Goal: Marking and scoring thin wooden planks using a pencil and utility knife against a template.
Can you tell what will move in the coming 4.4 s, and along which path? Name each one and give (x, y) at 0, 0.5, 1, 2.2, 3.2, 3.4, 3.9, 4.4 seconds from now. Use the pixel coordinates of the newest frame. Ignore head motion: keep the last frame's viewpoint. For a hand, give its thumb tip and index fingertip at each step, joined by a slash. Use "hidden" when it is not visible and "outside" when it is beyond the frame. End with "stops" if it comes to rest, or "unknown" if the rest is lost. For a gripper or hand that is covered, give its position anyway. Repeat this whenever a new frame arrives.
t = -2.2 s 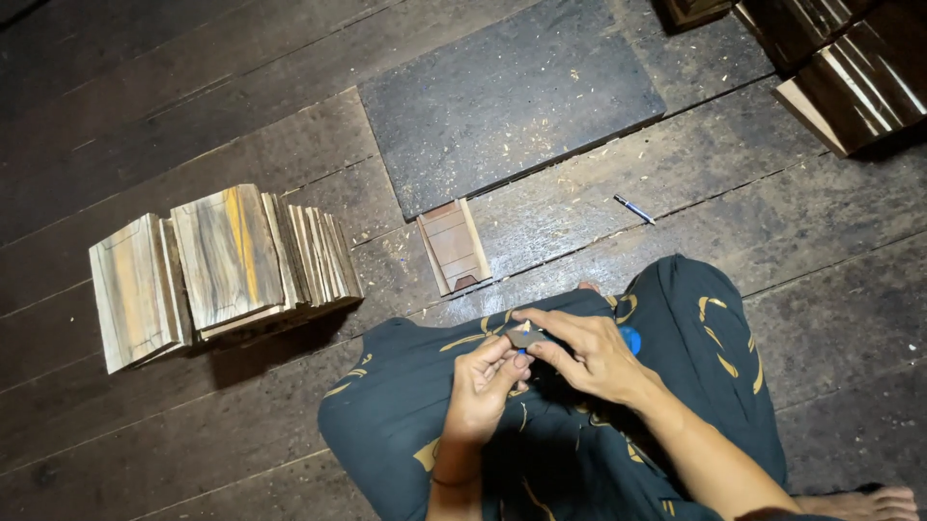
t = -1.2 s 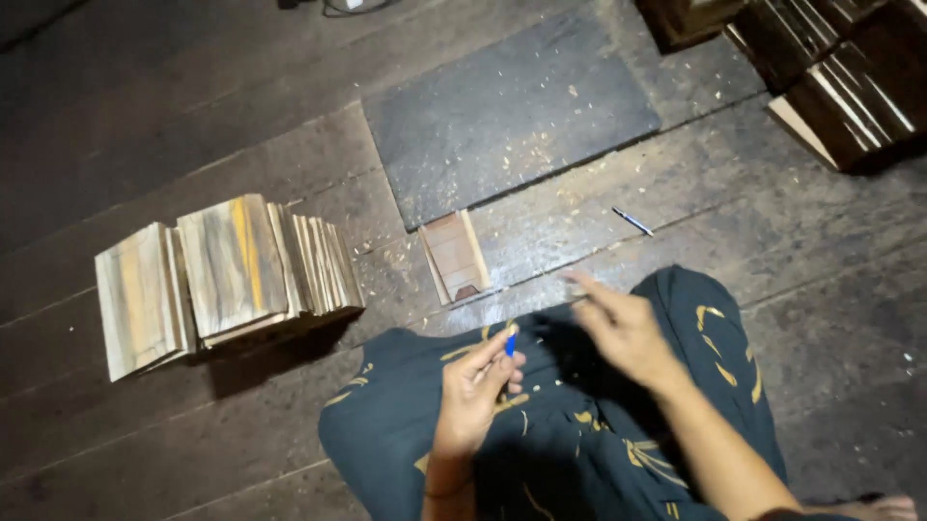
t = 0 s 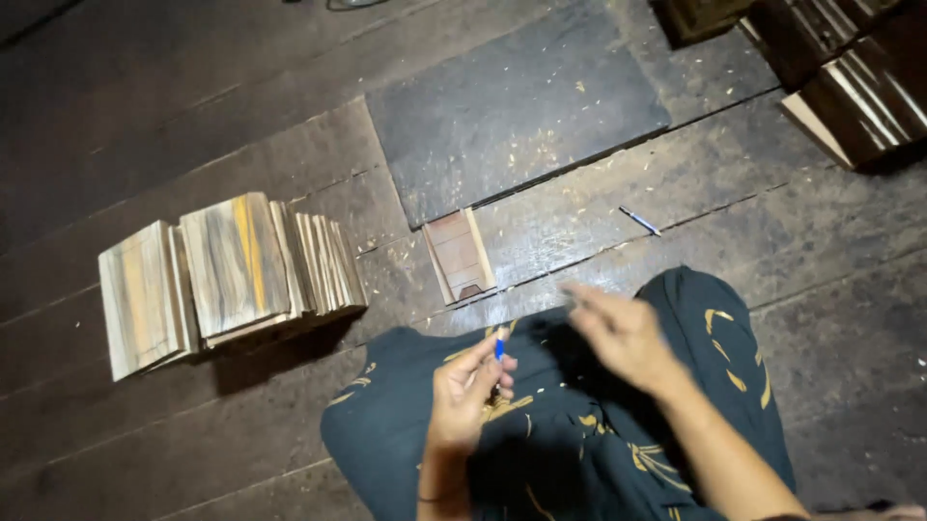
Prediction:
short blue pencil: (500, 349) (517, 354) (500, 357) (511, 346) (492, 371) (470, 340) (484, 314) (489, 319)
blue utility knife: (577, 349) (576, 349) hidden (577, 328) (662, 289) (634, 271) (545, 286) (534, 303)
left hand: (497, 361)/(501, 332) (521, 363)/(533, 346) (496, 367)/(506, 338) (506, 359)/(519, 333) (484, 375)/(505, 354) (467, 351)/(481, 325) (480, 321)/(487, 302) (491, 323)/(501, 308)
right hand: (585, 314)/(586, 310) (537, 356)/(519, 322) (610, 303)/(604, 293) (554, 336)/(536, 302) (594, 280)/(596, 266) (576, 257)/(580, 239) (510, 282)/(503, 266) (495, 312)/(481, 293)

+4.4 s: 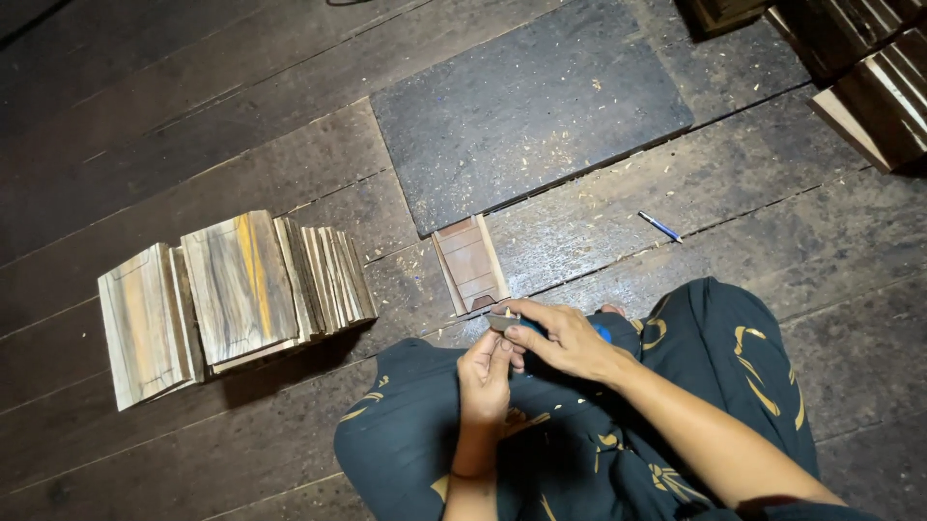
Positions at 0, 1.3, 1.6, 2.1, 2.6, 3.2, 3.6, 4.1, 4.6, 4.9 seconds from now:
short blue pencil: (507, 337) (508, 349) (501, 342) (507, 338) (505, 335) (508, 306) (517, 259) (481, 221) hidden hidden
blue utility knife: (558, 327) (581, 305) (571, 307) (554, 333) (616, 284) (610, 269) stops
left hand: (510, 341)/(519, 325) (505, 361)/(510, 339) (499, 358)/(501, 331) (504, 344)/(513, 327) (505, 349)/(515, 328) (508, 310)/(507, 303) (480, 293)/(464, 258) (478, 285)/(462, 250) stops
right hand: (515, 334)/(499, 311) (542, 308)/(526, 293) (547, 300)/(531, 275) (520, 335)/(502, 316) (564, 267)/(556, 253) (507, 325)/(503, 311) (519, 270)/(522, 263) (486, 225)/(486, 226) (493, 240)/(493, 245) (500, 264)/(508, 273)

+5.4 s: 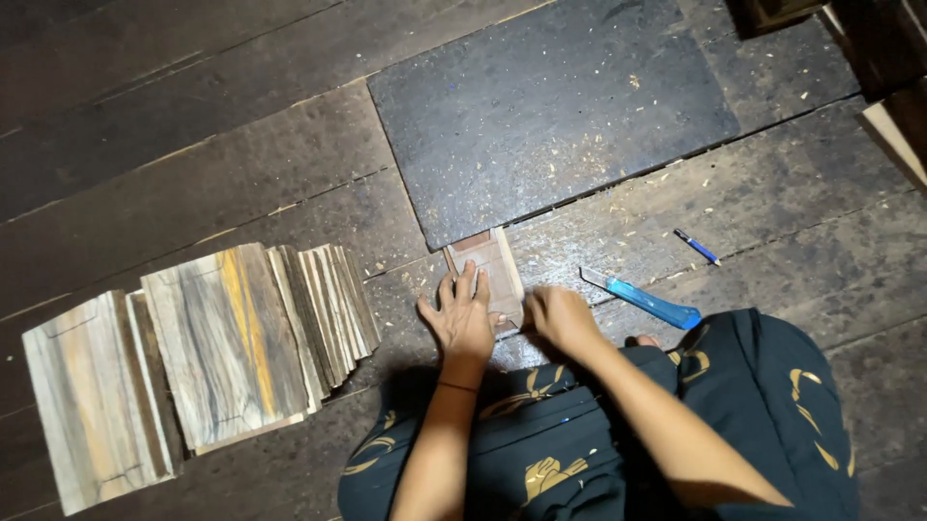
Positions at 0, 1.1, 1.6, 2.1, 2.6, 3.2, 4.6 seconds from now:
short blue pencil: hidden (505, 231) (530, 334) hidden hidden hidden hidden
left hand: (502, 316)/(483, 273) (501, 314)/(484, 271) (498, 303)/(486, 270) (489, 274)/(473, 194) (489, 272)/(467, 171) (490, 271)/(464, 170) (493, 264)/(460, 169)
right hand: (532, 297)/(536, 302) (514, 239)/(519, 244) (545, 346)/(541, 339) (478, 314)/(469, 300) (463, 293)/(460, 292) (457, 290)/(459, 298) (502, 359)/(500, 348)

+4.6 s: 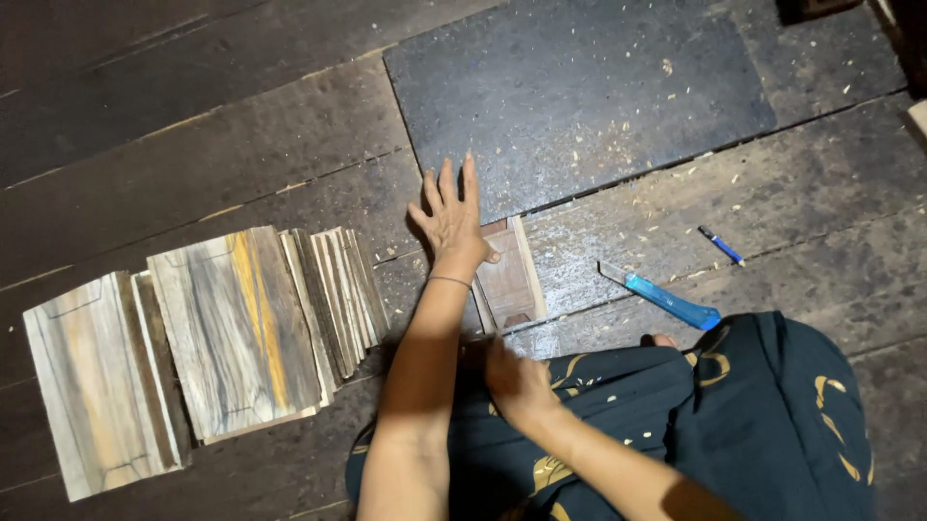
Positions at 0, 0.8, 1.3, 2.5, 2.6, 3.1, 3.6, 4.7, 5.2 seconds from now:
short blue pencil: hidden (488, 238) (471, 235) hidden hidden (528, 259) (503, 330) hidden hidden
left hand: (496, 259)/(466, 157) (513, 319)/(496, 273) (512, 317)/(498, 285) (510, 318)/(494, 274) (509, 318)/(494, 274) (501, 313)/(493, 271) (493, 317)/(492, 274) stops
right hand: (502, 359)/(500, 346) (503, 241)/(498, 237) (481, 237)/(478, 239) (497, 229)/(494, 228) (496, 229)/(495, 229) (534, 273)/(530, 261) (514, 347)/(508, 327) (516, 345)/(506, 323) (531, 352)/(528, 331)

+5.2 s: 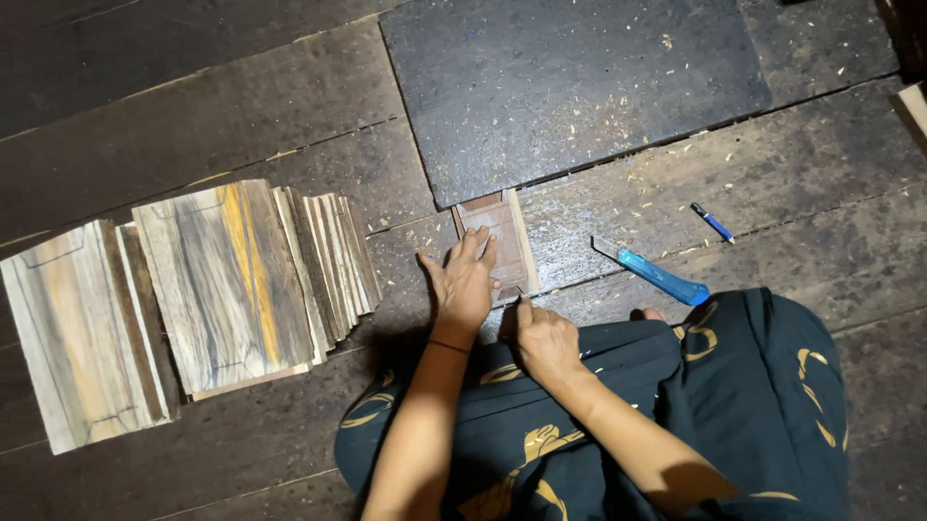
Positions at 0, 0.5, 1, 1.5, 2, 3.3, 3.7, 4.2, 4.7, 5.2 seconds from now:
short blue pencil: hidden (518, 200) hidden hidden hidden (554, 248) (580, 272) (342, 297) (323, 257) (584, 217)
reddish-brown thin plank with pale edge: (500, 243) (500, 243) (500, 243) (500, 243) (500, 243) (498, 264) (518, 270) (218, 317) (218, 266) (185, 254)
left hand: (494, 283)/(495, 241) (497, 281)/(496, 240) (495, 279)/(495, 238) (493, 229)/(496, 198) (492, 217)/(494, 130) (492, 307)/(466, 277) (467, 329)/(449, 300) (481, 342)/(474, 317) (511, 298)/(496, 271) (498, 283)/(489, 264)
right hand: (529, 324)/(527, 303) (525, 208)/(524, 209) (536, 290)/(542, 291) (490, 297)/(483, 290) (461, 246)/(463, 250) (527, 286)/(542, 251) (560, 280)/(577, 248) (285, 335)/(331, 256) (285, 307)/(312, 223) (534, 275)/(565, 220)

